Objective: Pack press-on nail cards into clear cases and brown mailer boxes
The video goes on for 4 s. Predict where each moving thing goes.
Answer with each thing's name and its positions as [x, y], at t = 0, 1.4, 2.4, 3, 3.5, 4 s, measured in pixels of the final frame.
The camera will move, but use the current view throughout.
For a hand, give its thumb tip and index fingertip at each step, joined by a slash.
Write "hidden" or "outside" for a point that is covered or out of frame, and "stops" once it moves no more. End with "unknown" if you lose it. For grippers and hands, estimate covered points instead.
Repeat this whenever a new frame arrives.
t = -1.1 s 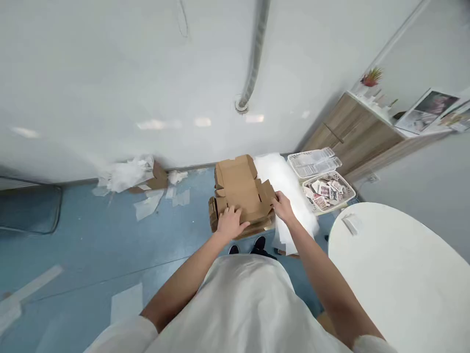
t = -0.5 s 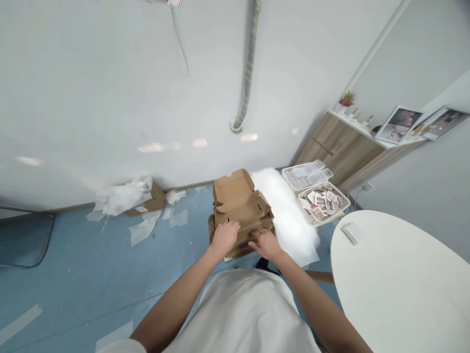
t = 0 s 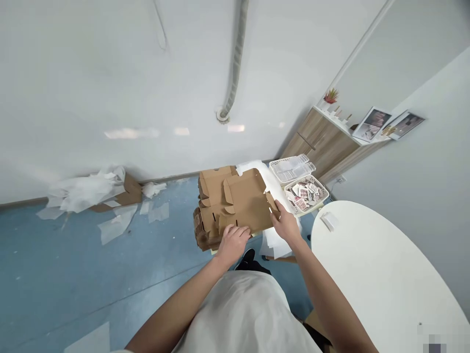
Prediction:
brown cardboard mailer box: [248, 203] [374, 299] [363, 287] [364, 288] [363, 284] [358, 289]
left hand: [249, 237]/[253, 233] [341, 280]/[342, 275] [333, 285]/[342, 285] [341, 287]/[355, 279] [343, 286]/[364, 276] [333, 290]/[357, 284]
right hand: [273, 215]/[277, 201] outside/[389, 338] [399, 340]/[403, 348] [392, 305]/[383, 301] [389, 311]/[380, 305] [350, 319]/[368, 301]

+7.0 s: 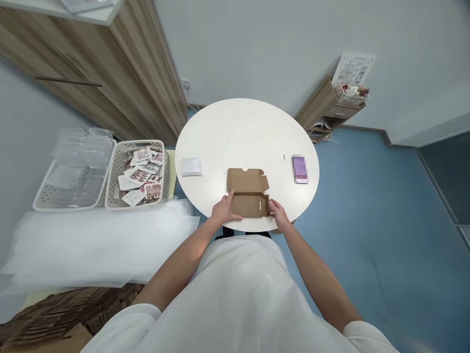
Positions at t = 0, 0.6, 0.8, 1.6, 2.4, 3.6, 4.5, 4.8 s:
brown cardboard mailer box: [248, 195] [257, 193] [261, 189] [267, 172] [270, 168] [270, 168] [270, 168] [268, 174]
white foam-wrapped packet: [192, 167] [192, 167] [192, 167] [192, 167] [192, 167] [258, 173] [266, 183] [266, 183]
left hand: [242, 220]/[234, 190] [253, 219]/[244, 191] [255, 213]/[241, 189] [263, 198]/[246, 183] [194, 181]/[180, 175] [252, 179]/[248, 174] [250, 158]/[247, 162] [246, 160]/[250, 164]
right hand: [271, 202]/[270, 199] [270, 207]/[271, 204] [270, 204]/[274, 199] [277, 194]/[281, 183] [229, 189]/[230, 184] [265, 178]/[265, 176] [295, 162]/[286, 165] [293, 162]/[279, 164]

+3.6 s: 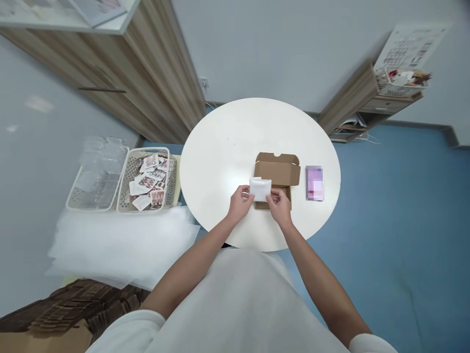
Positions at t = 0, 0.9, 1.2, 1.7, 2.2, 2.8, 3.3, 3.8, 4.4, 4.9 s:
brown cardboard mailer box: [277, 178] [277, 178] [273, 189] [271, 206] [270, 208] [266, 210] [266, 209] [260, 206] [259, 219] [282, 223]
white foam-wrapped packet: [260, 189] [271, 198] [271, 198] hidden hidden hidden hidden hidden hidden hidden
left hand: [252, 195]/[250, 188] [252, 172]/[251, 174] [247, 175]/[254, 176] [263, 212]/[259, 203] [264, 225]/[257, 206] [253, 213]/[250, 203] [251, 210]/[249, 203] [244, 212]/[244, 203] [247, 225]/[239, 210] [277, 234]/[270, 214]
right hand: [267, 196]/[269, 192] [307, 177]/[298, 178] [304, 178]/[288, 177] [291, 214]/[286, 203] [286, 227]/[288, 208] [289, 207]/[282, 208] [287, 211]/[282, 201] [279, 214]/[279, 203] [277, 233]/[283, 223] [300, 240]/[303, 229]

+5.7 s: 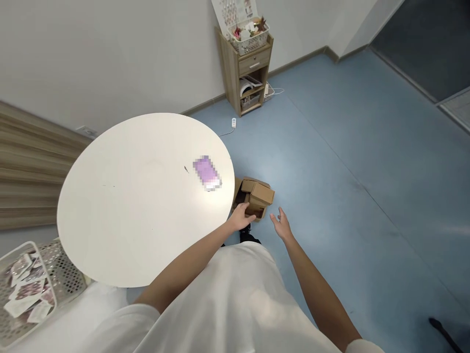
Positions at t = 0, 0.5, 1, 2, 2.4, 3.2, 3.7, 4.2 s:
press-on nail card: hidden hidden hidden [28, 315] [47, 305] outside [32, 324] [114, 278]
left hand: [256, 217]/[249, 203] [214, 235]/[212, 228] [137, 295]/[141, 280] [22, 345]/[22, 334] [44, 311]/[53, 307] outside [22, 342]/[40, 321] [104, 280]/[110, 264]
right hand: [272, 215]/[280, 208] [251, 212]/[252, 204] [165, 265]/[169, 256] [38, 305]/[37, 304] [48, 298]/[47, 295] outside [31, 329]/[48, 305] [120, 289]/[119, 258]

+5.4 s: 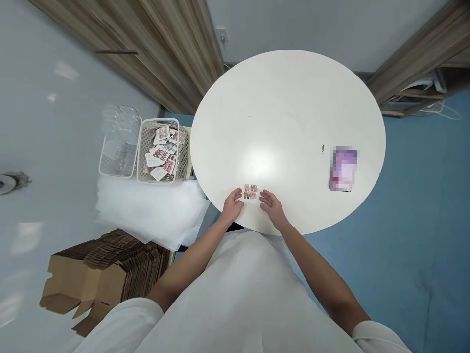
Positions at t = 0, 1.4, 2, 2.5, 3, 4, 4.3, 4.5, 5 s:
press-on nail card: [250, 191] [210, 166] stops
clear plastic case: [112, 149] [112, 149] [112, 149] [112, 149] [112, 149] [112, 151] [116, 152] [114, 155] [102, 195]
left hand: [243, 204]/[241, 189] [204, 182]/[203, 166] unknown
right hand: [261, 205]/[264, 190] [210, 177]/[218, 166] [222, 185]/[226, 175] [204, 203]/[206, 196] [146, 237]/[152, 230] [109, 164]/[111, 151] [114, 164]/[120, 153] [109, 168]/[115, 157] [98, 213]/[101, 202]

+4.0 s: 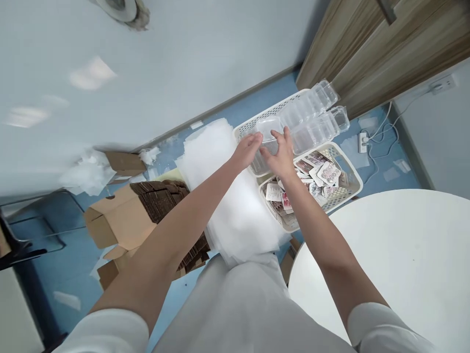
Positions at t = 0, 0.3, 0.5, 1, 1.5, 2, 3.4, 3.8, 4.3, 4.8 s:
clear plastic case: [268, 129] [269, 133] [270, 141] [249, 218] [289, 341] outside outside outside outside outside
left hand: [260, 136]/[262, 134] [262, 135]/[265, 136] [259, 146]/[263, 145] [238, 238]/[234, 223] outside/[266, 329] outside outside outside outside outside
right hand: [262, 150]/[272, 133] [262, 152]/[270, 137] [261, 161]/[270, 146] [248, 259]/[254, 240] outside outside outside outside outside outside

